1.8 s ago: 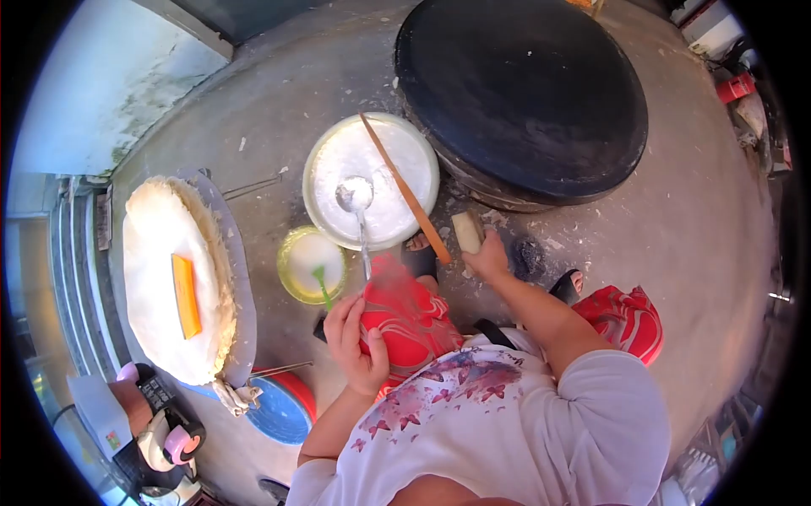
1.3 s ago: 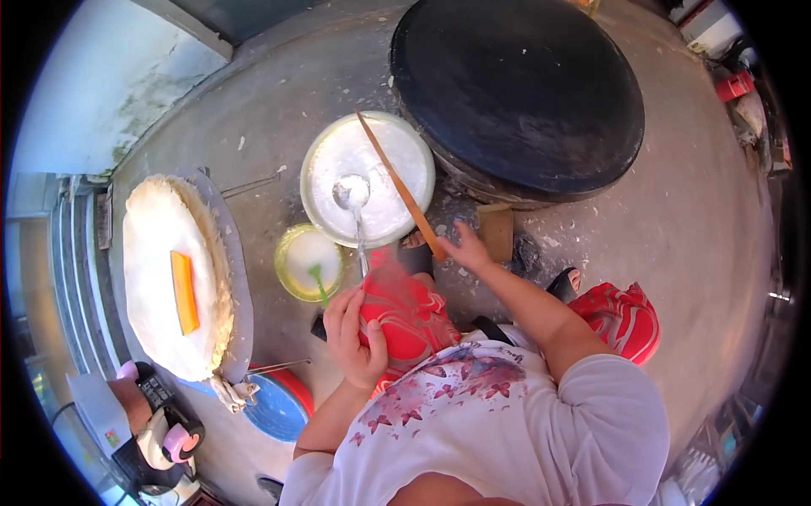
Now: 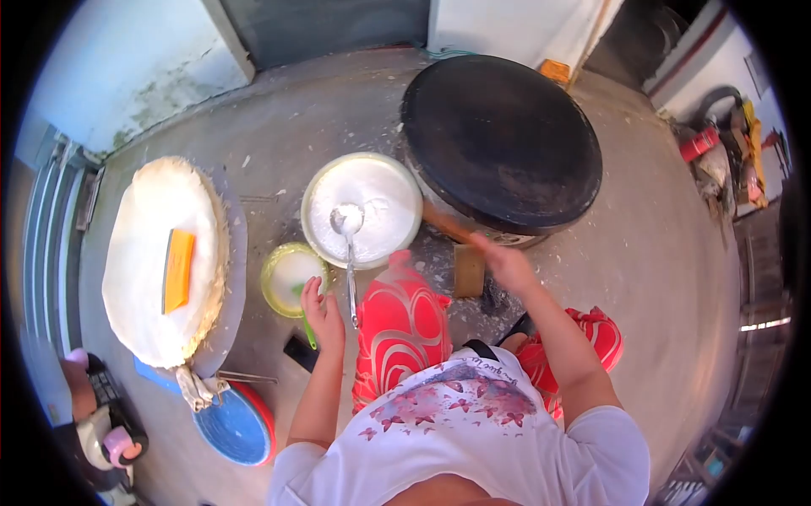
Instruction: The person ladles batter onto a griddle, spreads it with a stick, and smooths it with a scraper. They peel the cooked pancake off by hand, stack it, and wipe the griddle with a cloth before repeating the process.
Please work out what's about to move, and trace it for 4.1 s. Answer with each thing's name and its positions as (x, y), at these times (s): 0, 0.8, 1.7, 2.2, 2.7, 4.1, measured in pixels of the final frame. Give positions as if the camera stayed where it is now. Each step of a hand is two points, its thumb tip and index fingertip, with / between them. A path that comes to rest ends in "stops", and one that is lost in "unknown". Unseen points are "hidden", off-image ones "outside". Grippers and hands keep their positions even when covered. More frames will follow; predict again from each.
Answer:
long wooden spreading stick: (454, 229) (327, 264) (416, 217) (470, 217) (474, 219) (473, 223)
metal ladle: (350, 259) (350, 259) (349, 251) (334, 247) (339, 216) (360, 244)
left hand: (330, 295)/(320, 280) (324, 329)/(325, 330) (347, 259)/(359, 260) (325, 261)/(321, 270) (338, 238)/(335, 240) (351, 266)/(347, 273)
right hand: (489, 255)/(477, 235) (348, 261)/(344, 254) (486, 262)/(489, 262) (526, 273)/(527, 272) stops

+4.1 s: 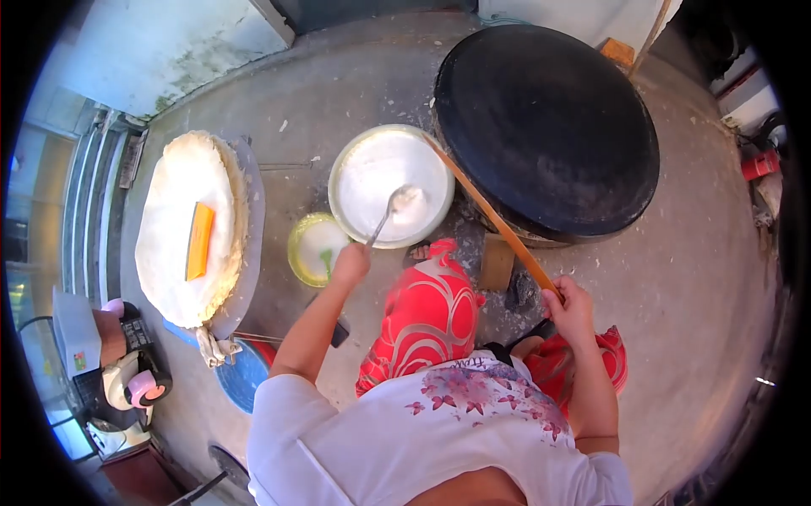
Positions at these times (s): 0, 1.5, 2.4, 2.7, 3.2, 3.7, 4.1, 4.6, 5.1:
long wooden spreading stick: (498, 221) (490, 215) (490, 183) (511, 183) (559, 140) (524, 121) (529, 122) (512, 121) (511, 88)
metal ladle: (381, 224) (353, 222) (328, 207) (344, 164) (449, 84) (460, 111) (466, 104) (461, 40) (407, 116)
left hand: (368, 248)/(365, 253) (347, 256)/(345, 257) (314, 244)/(332, 245) (331, 202)/(351, 206) (448, 110)/(456, 111) (460, 131)/(465, 130) (465, 122)/(470, 123) (451, 51)/(474, 47) (397, 141)/(416, 128)
right hand: (545, 293)/(550, 291) (542, 290)/(544, 287) (545, 279)/(544, 278) (558, 292)/(557, 273) (599, 225)/(603, 190) (565, 181)/(562, 153) (566, 181)/(563, 157) (555, 173)/(544, 148) (542, 140)/(539, 113)

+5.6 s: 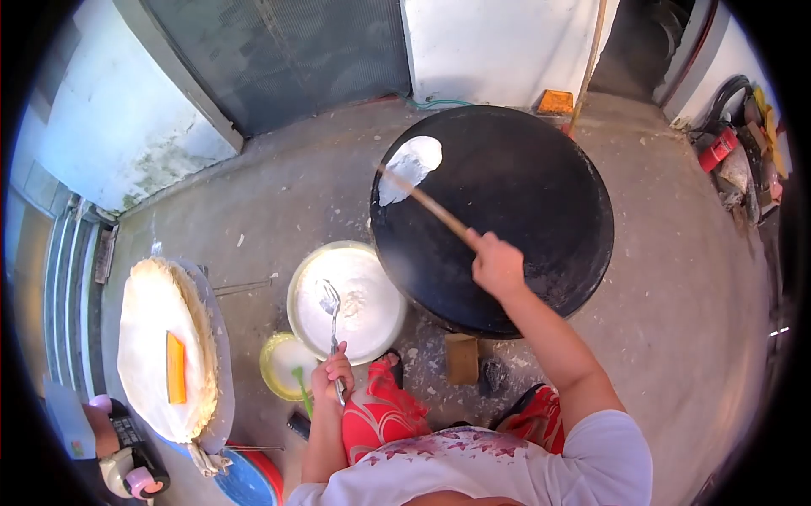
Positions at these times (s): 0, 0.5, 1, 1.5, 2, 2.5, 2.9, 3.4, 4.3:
long wooden spreading stick: (433, 206) (464, 175) (463, 178) (502, 171) (490, 182) (538, 175) (545, 183) (576, 218) (569, 197)
right hand: (481, 259)/(474, 232) (487, 225)/(487, 201) (486, 222)/(482, 196) (516, 221)/(520, 197) (514, 240)/(516, 211) (537, 230)/(550, 205) (540, 248)/(557, 218) (581, 262)/(587, 246) (581, 219)/(574, 209)

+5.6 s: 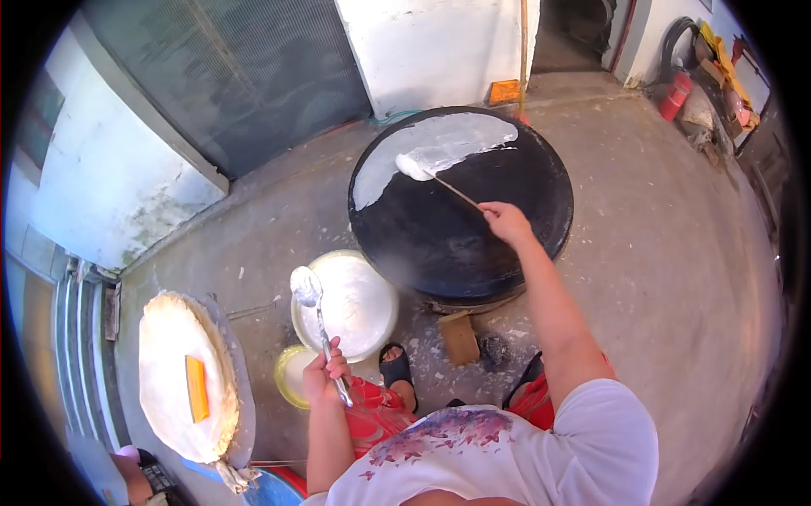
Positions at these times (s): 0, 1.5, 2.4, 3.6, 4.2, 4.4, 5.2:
long wooden spreading stick: (461, 195) (460, 230) (363, 251) (427, 285) (440, 302) (491, 288) (540, 267)
metal ladle: (323, 334) (314, 343) (308, 351) (310, 353) (318, 348) (321, 345) (337, 337)
left hand: (321, 349)/(333, 340) (314, 358)/(328, 348) (306, 366)/(321, 358) (307, 365)/(320, 357) (315, 359)/(330, 352) (321, 360)/(334, 351) (333, 349)/(348, 342)
right hand: (486, 213)/(481, 207) (488, 261)/(485, 253) (371, 291)/(373, 260) (426, 342)/(435, 308) (459, 351)/(456, 320) (495, 340)/(502, 308) (547, 315)/(549, 291)

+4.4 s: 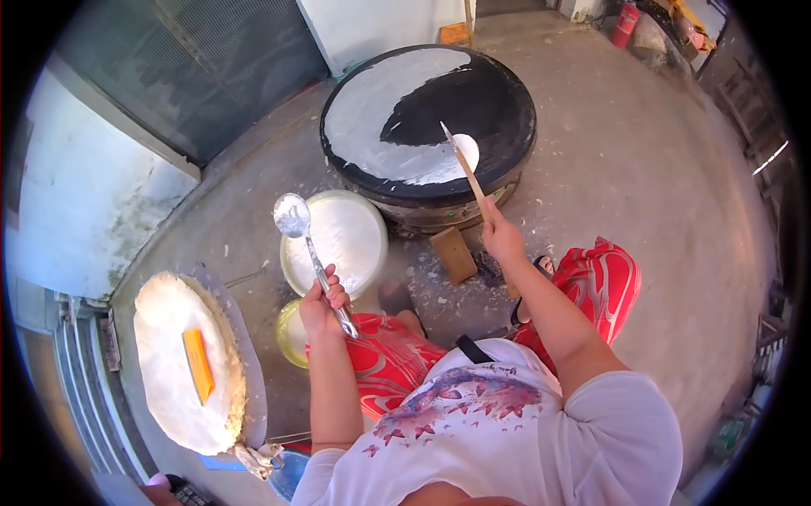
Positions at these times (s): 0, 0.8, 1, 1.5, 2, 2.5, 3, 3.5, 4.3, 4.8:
long wooden spreading stick: (473, 181) (514, 156) (493, 198) (544, 156) (536, 104) (509, 77) (494, 63) (504, 91) (472, 97) (449, 120)
metal ladle: (316, 262) (330, 250) (330, 249) (335, 241) (343, 231) (349, 223) (353, 215) (351, 221) (341, 241) (334, 246)
left hand: (318, 277)/(330, 266) (329, 264)/(343, 253) (330, 260)/(342, 250) (335, 253)/(346, 241) (343, 242)/(354, 231) (347, 234)/(359, 225) (351, 229)/(361, 219) (349, 236)/(362, 225) (338, 255)/(351, 242) (333, 262)/(347, 250)
right hand: (489, 232)/(488, 199) (533, 201)/(529, 177) (532, 221)/(521, 198) (569, 184)/(559, 167) (560, 123)/(547, 110) (530, 93)/(515, 79) (512, 74)/(504, 68) (519, 98)/(515, 98) (487, 109)/(483, 108) (473, 135)/(468, 130)

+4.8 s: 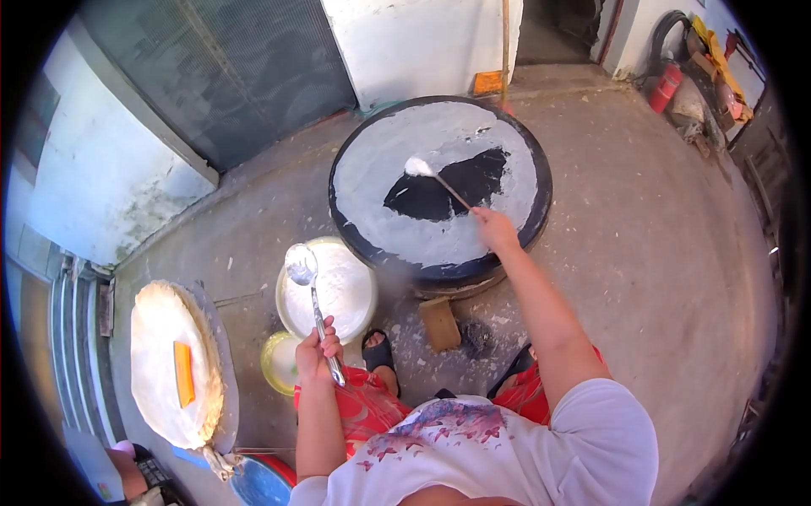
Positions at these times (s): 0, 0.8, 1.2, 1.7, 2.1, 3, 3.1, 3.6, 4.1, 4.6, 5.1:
long wooden spreading stick: (457, 196) (443, 219) (455, 218) (468, 219) (494, 210) (520, 208) (495, 219) (456, 244) (456, 249) (505, 236) (526, 237)
right hand: (479, 217)/(475, 209) (475, 259)/(463, 237) (476, 256)/(472, 231) (497, 252)/(490, 231) (511, 251)/(508, 229) (536, 231)/(533, 226) (512, 238)/(509, 231) (486, 260)/(480, 254) (481, 289)/(474, 270) (519, 275)/(520, 251) (537, 274)/(541, 255)

